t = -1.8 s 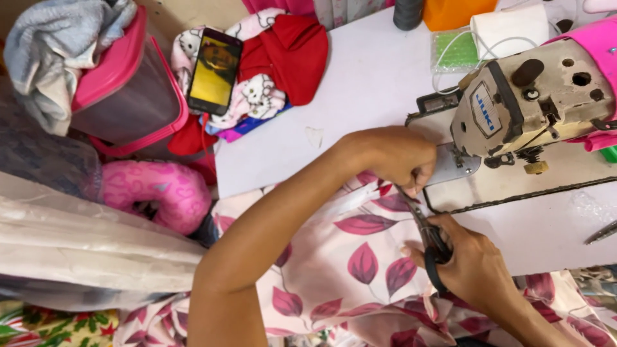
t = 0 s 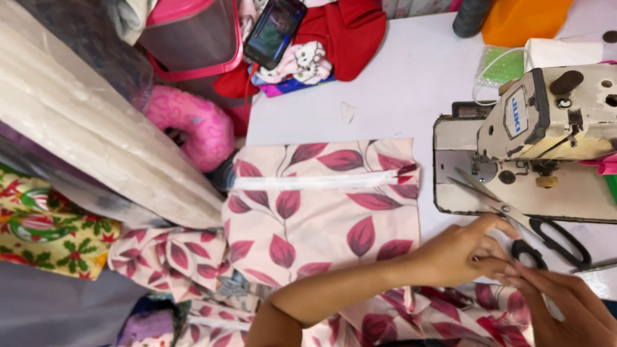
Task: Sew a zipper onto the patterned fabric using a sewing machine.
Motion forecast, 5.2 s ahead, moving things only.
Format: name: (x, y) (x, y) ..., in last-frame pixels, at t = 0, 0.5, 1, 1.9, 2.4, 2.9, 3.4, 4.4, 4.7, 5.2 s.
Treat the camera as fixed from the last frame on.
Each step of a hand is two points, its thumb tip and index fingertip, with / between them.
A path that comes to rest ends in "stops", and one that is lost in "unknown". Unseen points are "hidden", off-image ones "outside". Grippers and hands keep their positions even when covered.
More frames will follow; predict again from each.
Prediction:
pink leaf-patterned fabric with white zipper: (323, 212) (323, 212) (323, 212) (307, 203) (349, 230) (343, 244) (351, 258) (353, 262) (361, 262) (361, 262)
black-handled scissors: (516, 217) (516, 217) (492, 212) (606, 251) stops

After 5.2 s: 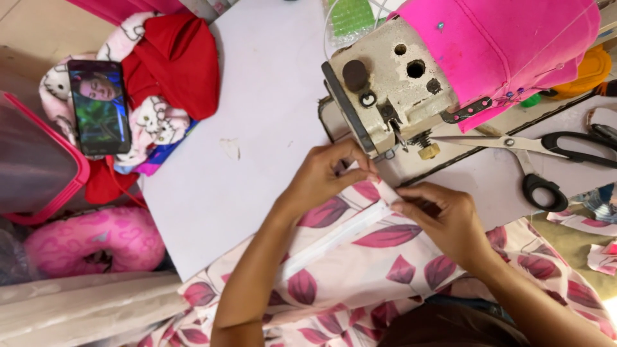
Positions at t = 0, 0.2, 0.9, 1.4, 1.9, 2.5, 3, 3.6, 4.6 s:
pink leaf-patterned fabric with white zipper: (335, 255) (336, 255) (336, 258) (339, 259) (339, 260) (338, 258) (336, 256) (326, 270) (317, 270)
left hand: (378, 175)/(372, 167) (380, 170)/(376, 163) (383, 172)/(378, 175) (381, 172)/(374, 178) (378, 166)/(370, 171) (382, 170)/(375, 173) (377, 167)/(371, 171) (354, 181)/(368, 173) (379, 190)/(383, 173)
right hand: (391, 204)/(390, 191) (394, 200)/(394, 193) (400, 201)/(400, 197) (406, 203)/(405, 195) (408, 199)/(409, 188) (408, 201)/(403, 197) (403, 201)/(393, 191) (398, 205)/(389, 197) (411, 205)/(402, 197)

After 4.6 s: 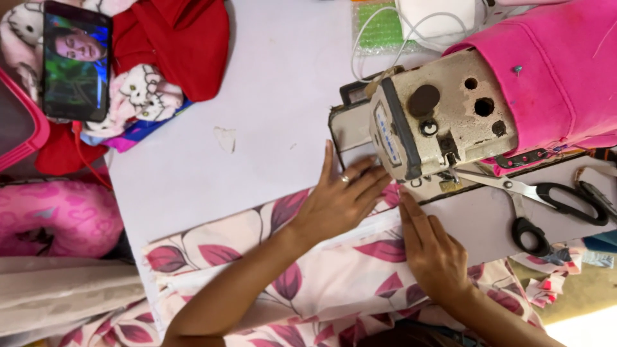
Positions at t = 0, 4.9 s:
pink leaf-patterned fabric with white zipper: (308, 265) (291, 254)
right hand: (412, 213)/(403, 205) outside

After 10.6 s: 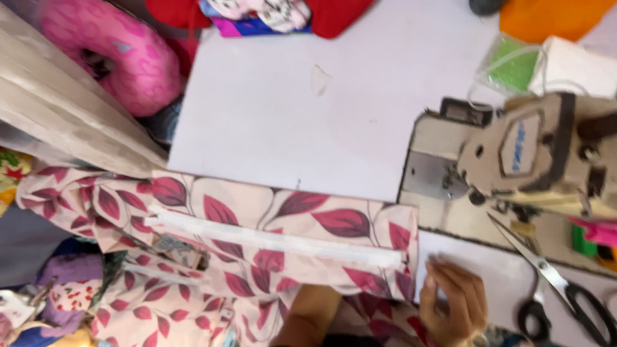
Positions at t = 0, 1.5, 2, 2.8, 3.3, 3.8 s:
small metal bobbin case: hidden hidden hidden outside outside (372, 313)

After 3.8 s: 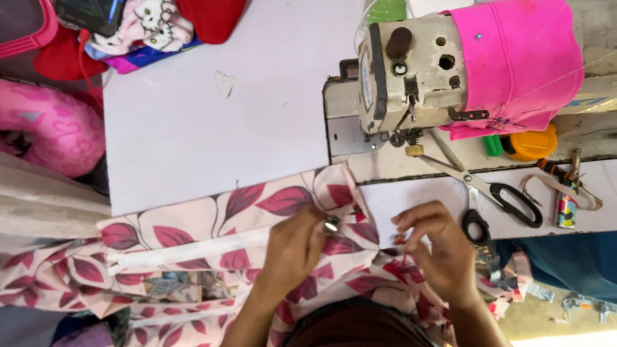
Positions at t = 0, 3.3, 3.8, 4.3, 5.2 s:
small metal bobbin case: (331, 226) (305, 197) (308, 207) (311, 221) (331, 212)
left hand: (319, 225)/(328, 225) (303, 201)/(306, 189) unknown

